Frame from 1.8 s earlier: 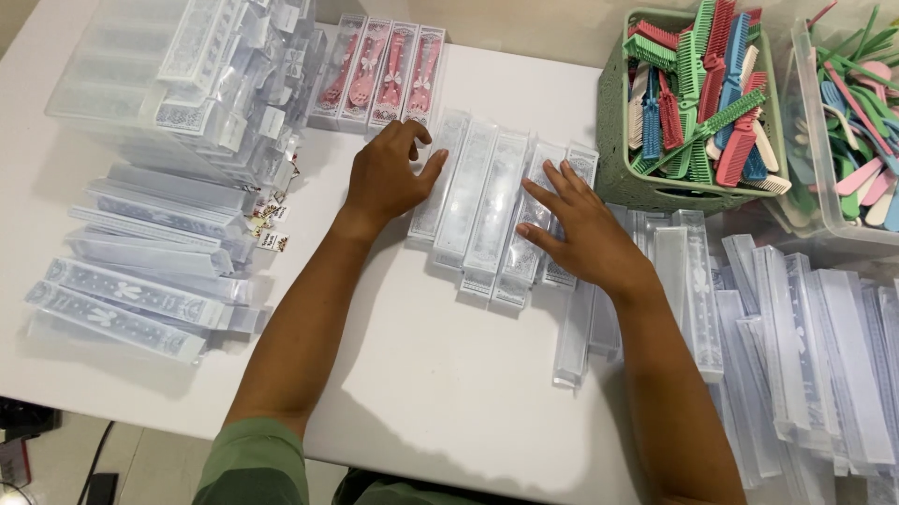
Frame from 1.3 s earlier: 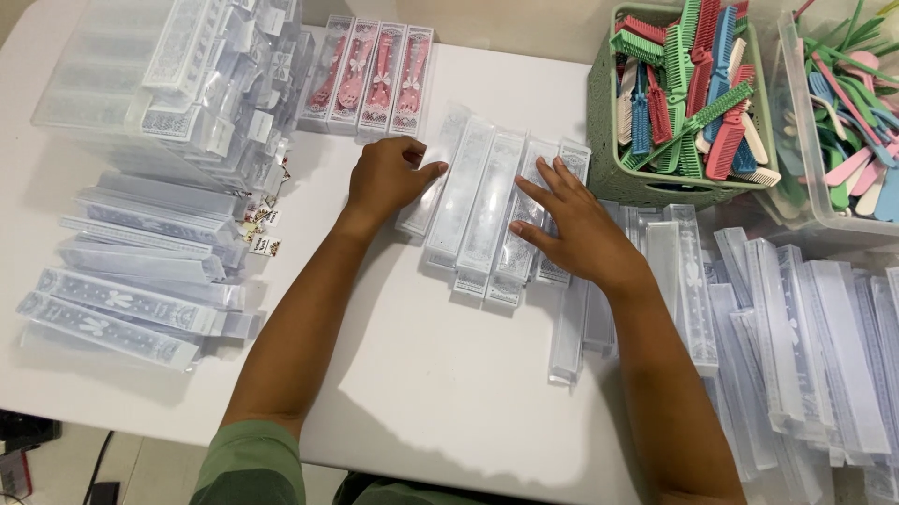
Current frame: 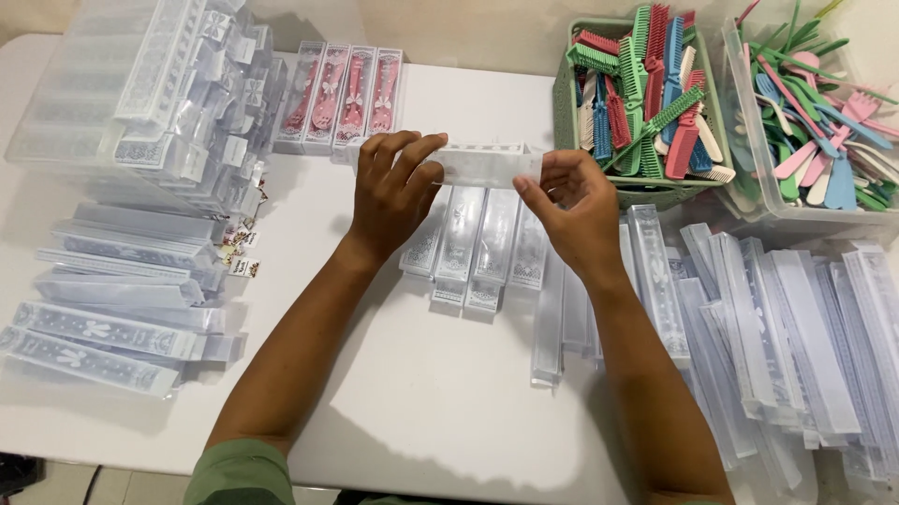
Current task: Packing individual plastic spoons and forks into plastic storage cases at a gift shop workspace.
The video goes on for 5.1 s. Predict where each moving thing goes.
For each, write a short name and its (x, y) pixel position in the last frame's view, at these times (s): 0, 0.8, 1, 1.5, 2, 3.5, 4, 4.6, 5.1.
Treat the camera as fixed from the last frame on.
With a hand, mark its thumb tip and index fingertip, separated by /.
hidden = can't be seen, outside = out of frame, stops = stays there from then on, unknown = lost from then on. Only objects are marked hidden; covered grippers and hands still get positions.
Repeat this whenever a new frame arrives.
pink plastic fork: (860, 112) (860, 112) (860, 112) (860, 112) (860, 112) (787, 79) (727, 111) (595, 180) (574, 183)
left hand: (438, 167)/(431, 169) (467, 176)/(459, 136) (453, 164)/(447, 124) (449, 173)/(448, 135) (450, 174)/(448, 137) (455, 184)/(453, 144) (454, 183)/(451, 144) (450, 180)/(452, 138) (455, 182)/(456, 138)
right hand: (518, 182)/(537, 166) (529, 168)/(542, 161) (594, 128)/(593, 116) (843, 98)/(843, 89) (836, 110)/(855, 88) (813, 100)/(821, 96) (881, 66)/(879, 69) (659, 149)/(698, 135) (620, 169)/(656, 156)

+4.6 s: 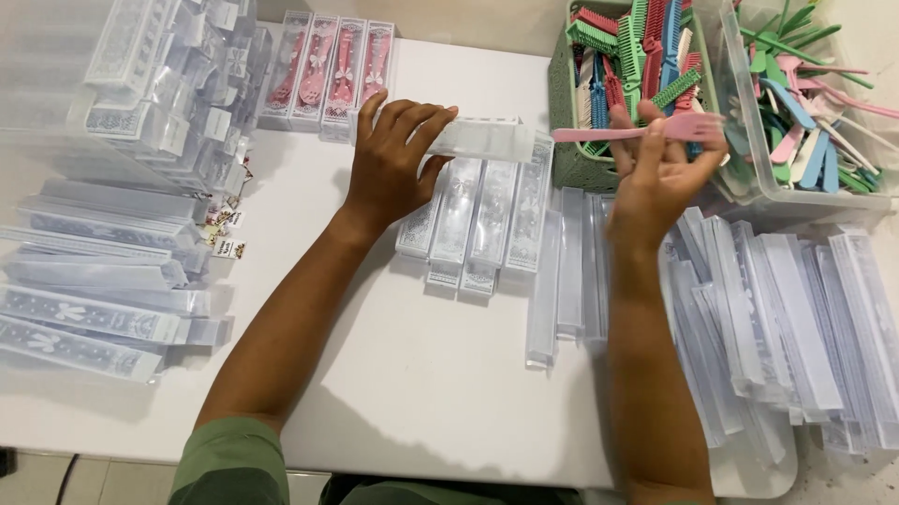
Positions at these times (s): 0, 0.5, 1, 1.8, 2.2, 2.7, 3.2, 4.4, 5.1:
pink plastic fork: (649, 130) (605, 144) (493, 139) (459, 135) (456, 128) (446, 130) (451, 130) (455, 136) (462, 138)
pink plastic spoon: hidden hidden hidden hidden hidden (803, 57) (862, 14) (585, 132) (476, 142)
right hand: (659, 126)/(697, 114) (618, 146)/(653, 135) (550, 150)/(561, 134) (548, 152)/(532, 146) (805, 36)/(804, 18) (813, 90)/(814, 74) (850, 48)/(845, 36) (584, 118)/(596, 116) (548, 137)/(545, 130)

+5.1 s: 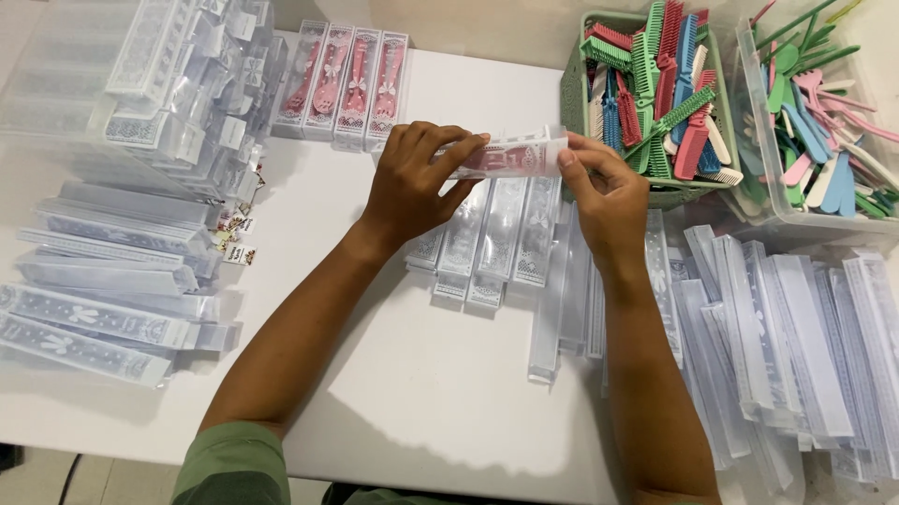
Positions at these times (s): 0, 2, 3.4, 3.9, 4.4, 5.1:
pink plastic spoon: (492, 159) (467, 156) (477, 156) stops
pink plastic chopstick: hidden hidden (643, 155) (586, 165) (557, 162) (486, 164)
left hand: (479, 174)/(479, 136) (471, 172)/(473, 127) (479, 173)/(488, 129) stops
right hand: (565, 155)/(562, 148) (862, 90)/(867, 83) (604, 149)/(621, 145) (581, 165)/(585, 144) (604, 153)/(660, 117) (545, 179)/(544, 158)

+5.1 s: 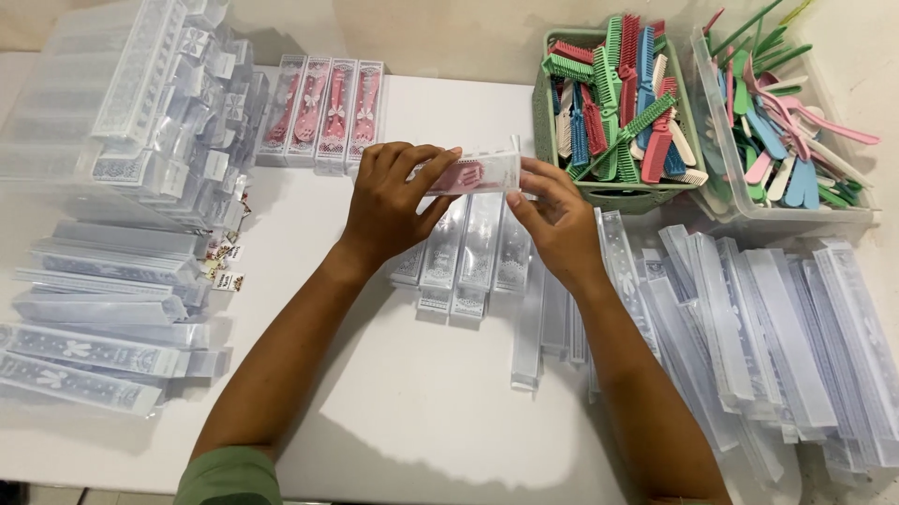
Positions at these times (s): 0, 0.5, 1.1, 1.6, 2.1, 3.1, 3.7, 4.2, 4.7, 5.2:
pink plastic fork: (449, 177) (445, 171) (445, 178) (443, 173) (443, 173) (444, 176) (445, 172) (442, 167) (443, 168) (439, 160)
pink plastic spoon: (447, 178) (442, 172) (442, 179) (440, 174) (440, 175) (441, 177) (443, 173) (439, 169) (440, 169) (436, 162)
pink plastic chopstick: (454, 185) (448, 180) (450, 187) (444, 183) (444, 183) (445, 184) (447, 182) (443, 177) (446, 176) (441, 170)
pink plastic chopstick: hidden hidden hidden hidden hidden (752, 59) (600, 156) (605, 161) (597, 172) (608, 172)
left hand: (450, 195)/(457, 149) (448, 188)/(452, 143) (446, 193)/(451, 148) (447, 192)/(447, 147) (448, 192)/(447, 147) (449, 193)/(450, 148) (451, 186)/(454, 147) (443, 183)/(449, 141) (446, 178)/(449, 139) (445, 174)/(449, 131)
right hand: (513, 196)/(511, 176) (555, 178)/(562, 152) (756, 71)/(767, 73) (754, 102)/(755, 79) (762, 99)/(759, 97) (758, 83)/(755, 66) (633, 157)/(652, 150) (646, 167)/(657, 163) (630, 168)/(643, 164) (654, 174)/(664, 168)

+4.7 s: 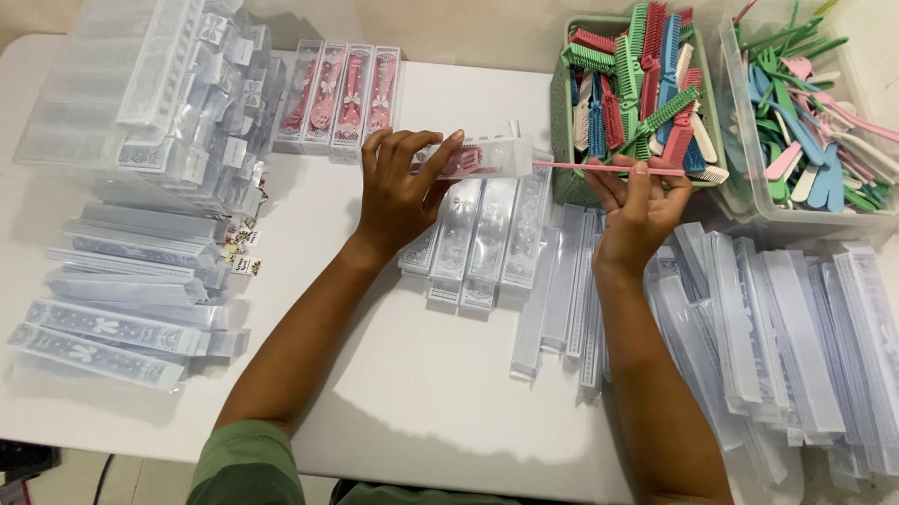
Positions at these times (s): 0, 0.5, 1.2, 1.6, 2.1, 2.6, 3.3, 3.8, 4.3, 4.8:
clear plastic cutlery case: (447, 157) (442, 148) (453, 157) (461, 156) (472, 160) (482, 168) stops
pink plastic fork: (452, 161) (450, 151) (459, 162) (466, 158) (477, 163) stops
pink plastic spoon: (449, 163) (447, 153) (456, 163) (463, 159) (474, 165) stops
pink plastic chopstick: (455, 170) (450, 163) (462, 172) (468, 172) (477, 175) (482, 182) stops
pink plastic chopstick: (608, 167) (619, 167) (545, 174) (514, 174) (483, 177) stops
left hand: (456, 172)/(458, 133) (454, 168)/(459, 125) (468, 180)/(472, 136) (472, 178)/(480, 135) (477, 179)/(492, 135) (479, 190)/(496, 146) stops
right hand: (642, 164)/(655, 160) (666, 170)/(677, 164) (578, 173)/(591, 164) (585, 171)/(594, 155) (564, 192)/(540, 174) (558, 212)/(546, 199) (561, 204)/(549, 187) (556, 189)/(557, 172) (559, 181)/(569, 164) (558, 182)/(568, 166)

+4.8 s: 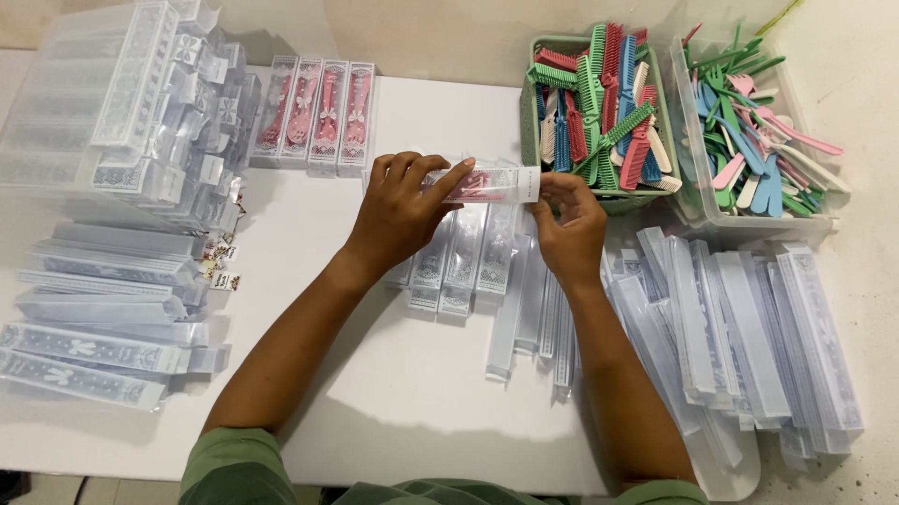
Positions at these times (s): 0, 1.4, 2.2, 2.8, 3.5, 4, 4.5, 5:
clear plastic cutlery case: (458, 182) (467, 108) (387, 113) stops
clear plastic cutlery case: (400, 271) (400, 271) (400, 271) (400, 271) (440, 167) (458, 188) (455, 186) (485, 200)
pink plastic fork: (461, 184) (468, 119) (387, 116) (380, 116) stops
pink plastic spoon: (458, 185) (466, 115) (387, 116) (380, 116) stops
pink plastic chopstick: (461, 194) (467, 115) hidden hidden hidden hidden hidden hidden
pink plastic chopstick: (464, 196) (465, 115) hidden hidden hidden hidden hidden hidden
left hand: (457, 203)/(469, 163) (481, 212)/(487, 180) (398, 178)/(400, 158) (397, 166)/(396, 151) (445, 175)/(436, 144) (461, 214)/(462, 155) (467, 208)/(468, 159) (462, 223)/(456, 194)
right hand: (531, 195)/(539, 180) (506, 212)/(508, 194) (474, 254)/(473, 215) (475, 255)/(475, 215) (516, 199)/(521, 165) (523, 199)/(538, 194) (524, 198)/(536, 175) (548, 193)/(566, 202)

